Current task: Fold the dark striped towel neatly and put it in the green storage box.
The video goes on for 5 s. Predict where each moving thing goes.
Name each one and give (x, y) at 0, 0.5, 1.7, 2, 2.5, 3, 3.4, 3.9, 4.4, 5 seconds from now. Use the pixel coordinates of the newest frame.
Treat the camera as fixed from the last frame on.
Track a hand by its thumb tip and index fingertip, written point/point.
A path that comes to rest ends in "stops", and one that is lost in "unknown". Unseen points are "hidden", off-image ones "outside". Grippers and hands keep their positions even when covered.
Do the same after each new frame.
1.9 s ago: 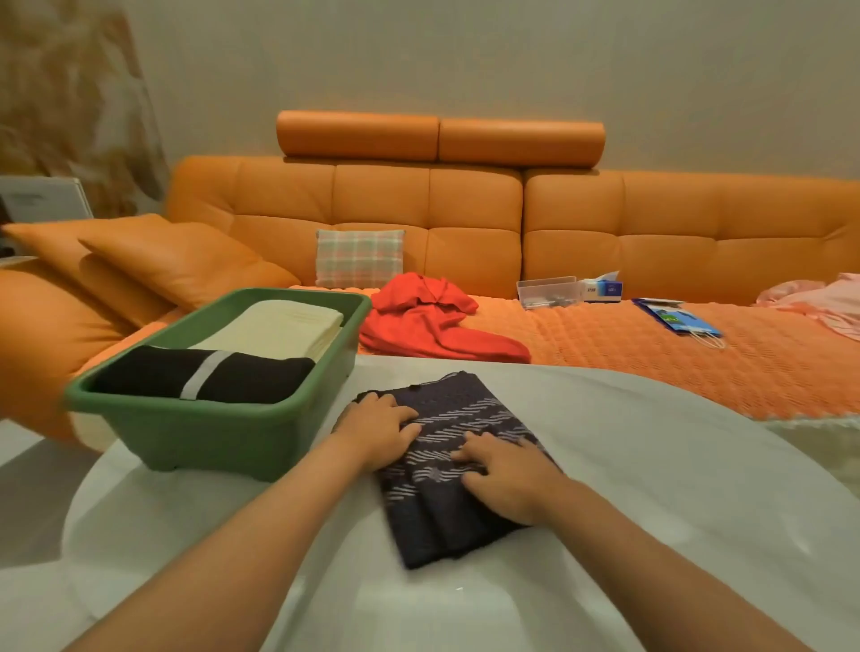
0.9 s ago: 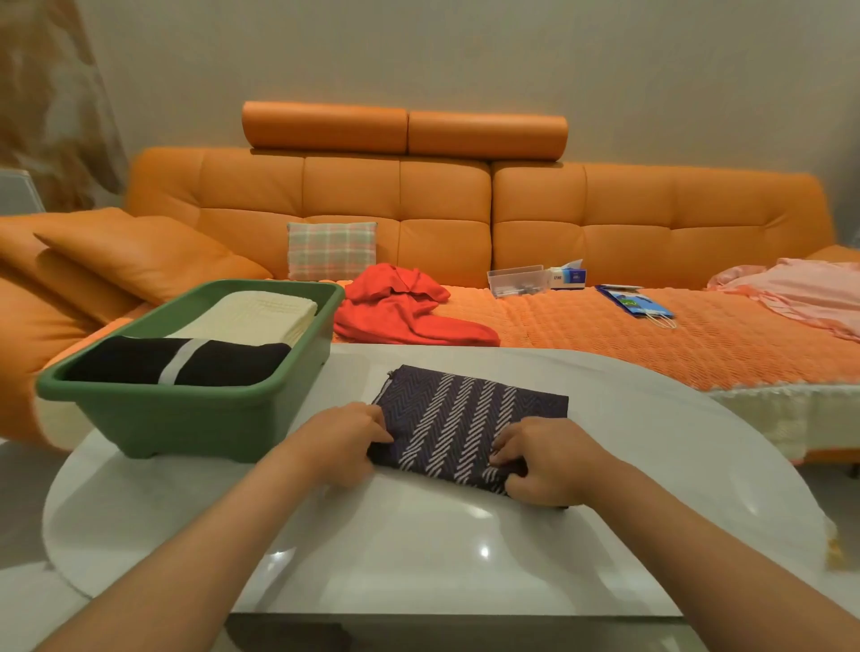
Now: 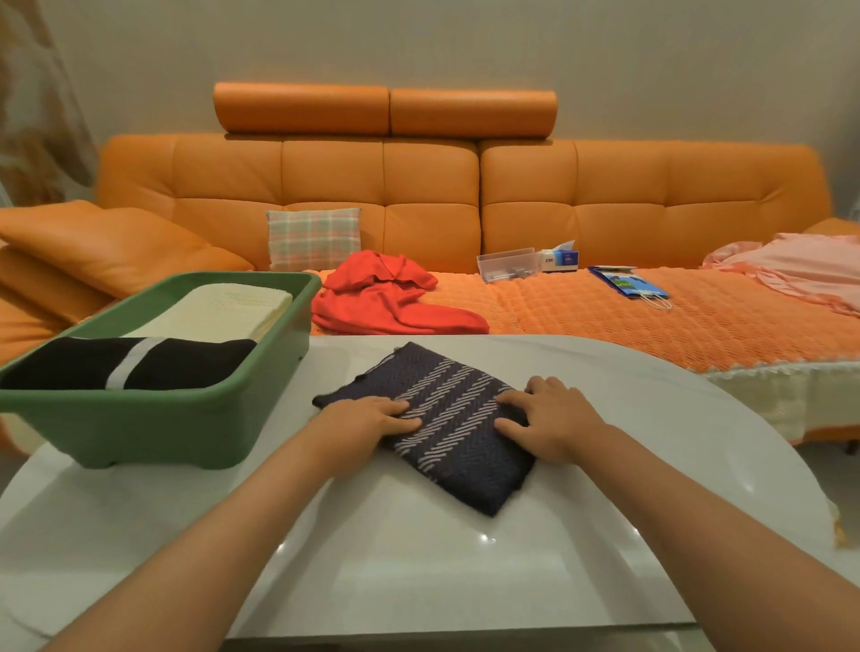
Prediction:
dark striped towel: (441, 419) (416, 434) (439, 433) (443, 427) (441, 424) (450, 421) (452, 418) (453, 416) (465, 422) (461, 409)
left hand: (373, 429)/(425, 416) (441, 517)/(441, 437) (411, 431)/(397, 383) (399, 407)/(395, 385) (454, 474)/(457, 409) (412, 449)/(422, 438) (410, 412)/(394, 398) (452, 452)/(453, 390) (437, 422)/(434, 399) (448, 400)/(464, 383)
right hand: (495, 418)/(497, 397) (466, 507)/(452, 459) (494, 391)/(500, 377) (476, 399)/(486, 375) (477, 425)/(453, 401) (486, 442)/(489, 441) (490, 389)/(501, 380) (483, 416)/(471, 405) (491, 419)/(497, 404) (473, 399)/(460, 390)

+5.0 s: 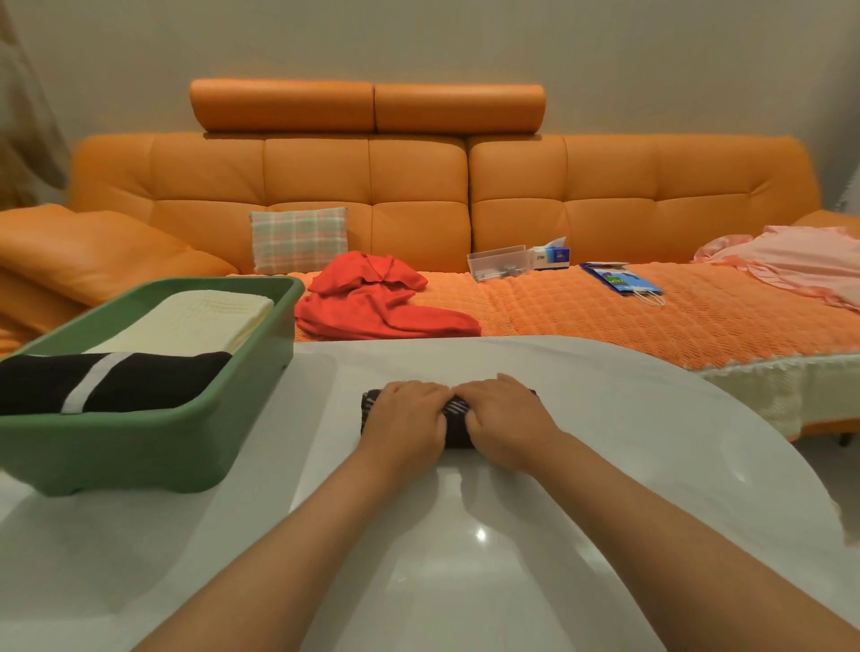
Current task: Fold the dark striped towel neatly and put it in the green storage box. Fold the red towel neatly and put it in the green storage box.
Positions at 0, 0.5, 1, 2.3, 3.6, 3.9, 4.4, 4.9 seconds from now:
dark striped towel: (453, 419) (450, 416) (451, 407) (144, 336) (151, 354) (145, 334) (154, 337) (154, 337)
left hand: (439, 411)/(455, 392) (434, 420)/(422, 386) (403, 419)/(428, 377) (60, 341)/(121, 310) (152, 348)/(152, 328) (141, 327)/(142, 304) (230, 267)/(233, 260) (375, 284)/(377, 277)
right hand: (465, 409)/(451, 399) (473, 442)/(456, 390) (498, 422)/(469, 377) (193, 348)/(183, 311) (162, 369)/(175, 334) (151, 350)/(169, 312) (245, 280)/(247, 259) (425, 310)/(421, 297)

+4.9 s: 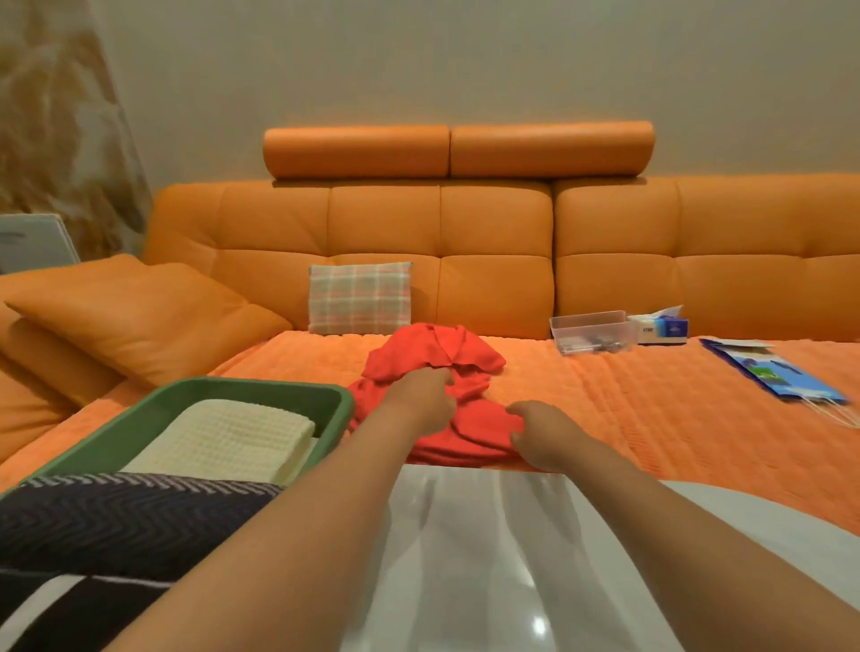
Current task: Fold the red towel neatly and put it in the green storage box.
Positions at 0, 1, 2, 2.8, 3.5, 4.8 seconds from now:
red fringed towel: (457, 419) (518, 455) outside outside outside outside
left hand: (448, 395)/(450, 380) (499, 439)/(518, 431) outside outside outside outside
right hand: (515, 433)/(507, 407) (577, 417)/(585, 451) outside outside outside outside

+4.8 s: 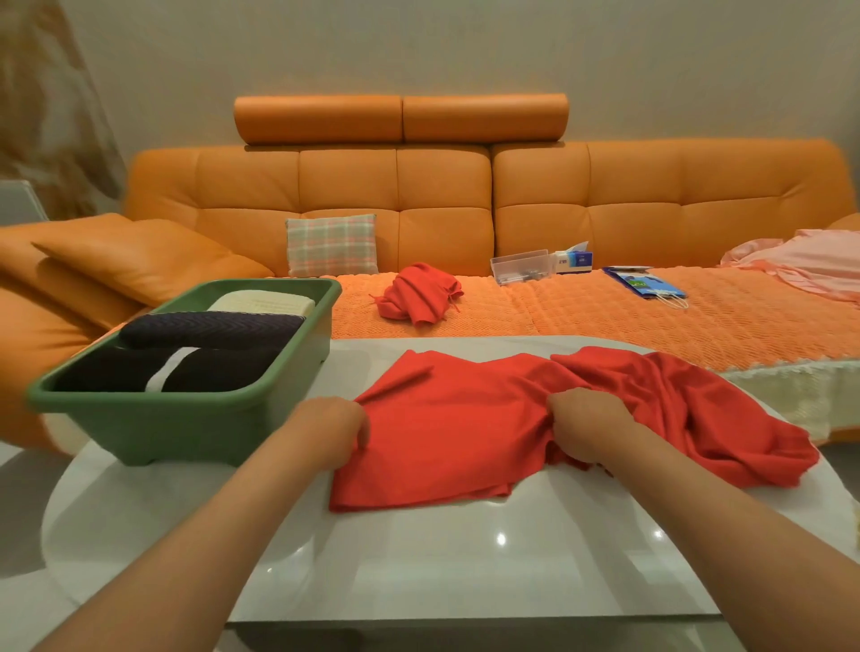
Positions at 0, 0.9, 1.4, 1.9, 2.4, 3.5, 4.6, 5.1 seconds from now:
red fringed towel: (537, 417) (555, 415) (579, 421) (535, 420) (532, 430) (532, 423) (549, 417) (523, 410)
left hand: (349, 433)/(371, 437) (377, 395)/(378, 406) (393, 371)/(411, 377) (385, 282)/(379, 282) (465, 433)/(459, 403) (634, 405)/(643, 386) (585, 369)/(592, 364) (633, 411)/(626, 389)
right hand: (548, 431)/(550, 416) (559, 400)/(550, 410) (608, 434)/(606, 451) (591, 334)/(586, 317) (518, 387)/(520, 377) (704, 430)/(674, 418) (625, 381)/(627, 361) (657, 415)/(654, 380)

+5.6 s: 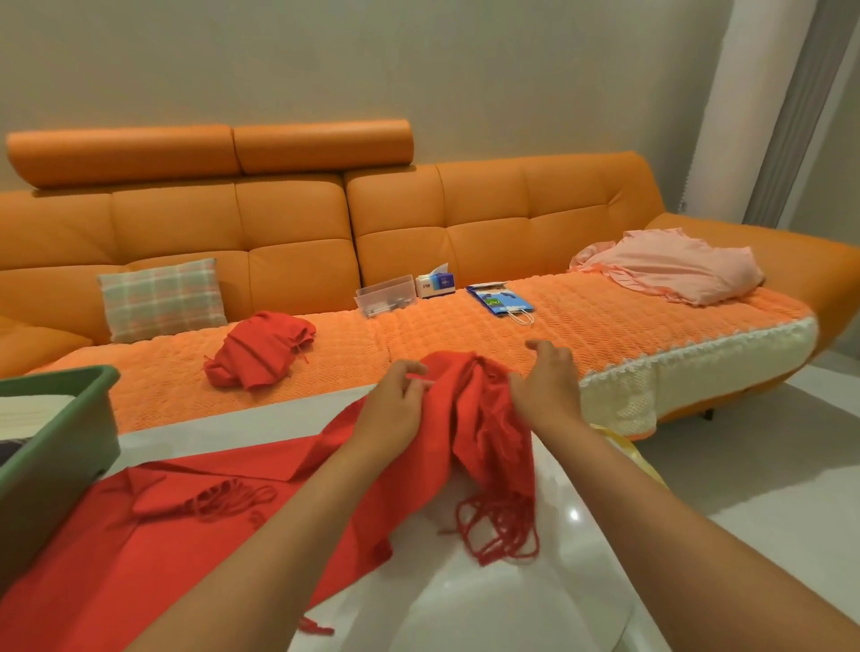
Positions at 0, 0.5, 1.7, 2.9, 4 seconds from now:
red fringed towel: (336, 491) (322, 505) (357, 496) (319, 521) (309, 522)
left hand: (419, 379)/(432, 373) (408, 496)/(397, 460) (321, 396)/(333, 371) (169, 602)/(177, 536) (155, 566)/(151, 517)
right hand: (515, 374)/(524, 348) (466, 460)/(468, 444) (419, 372)/(416, 359) (270, 512)/(289, 507) (221, 494)/(227, 473)

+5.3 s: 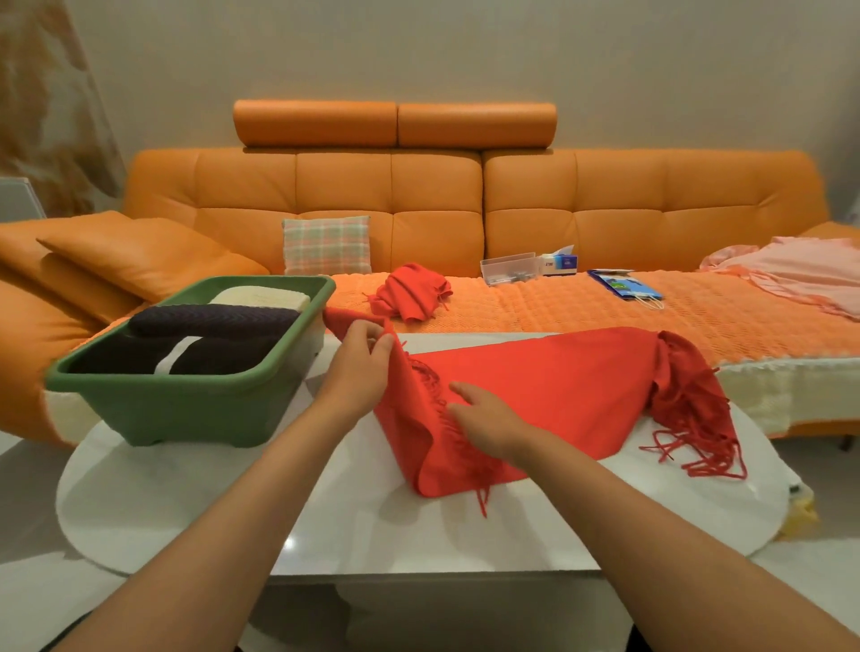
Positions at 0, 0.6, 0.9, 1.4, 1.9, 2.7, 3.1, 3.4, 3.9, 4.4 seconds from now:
red fringed towel: (524, 397) (575, 398) (571, 399) (575, 399) (564, 399) (471, 412) (457, 422) (458, 420) (459, 409) (464, 413)
left hand: (387, 330)/(386, 340) (553, 366)/(571, 368) (525, 433)/(515, 401) (516, 446)/(520, 449) (523, 450)/(509, 407) (380, 383)/(375, 389) (391, 398)/(386, 372) (395, 408)/(387, 374) (407, 493)/(396, 466) (370, 490)/(363, 485)
right hand: (451, 407)/(450, 383) (567, 358)/(577, 371) (608, 390)/(606, 378) (619, 390)/(611, 377) (569, 429)/(540, 403) (415, 399)/(423, 380) (474, 369)/(477, 368) (463, 379)/(473, 366) (464, 413)/(470, 381) (462, 440)/(475, 399)

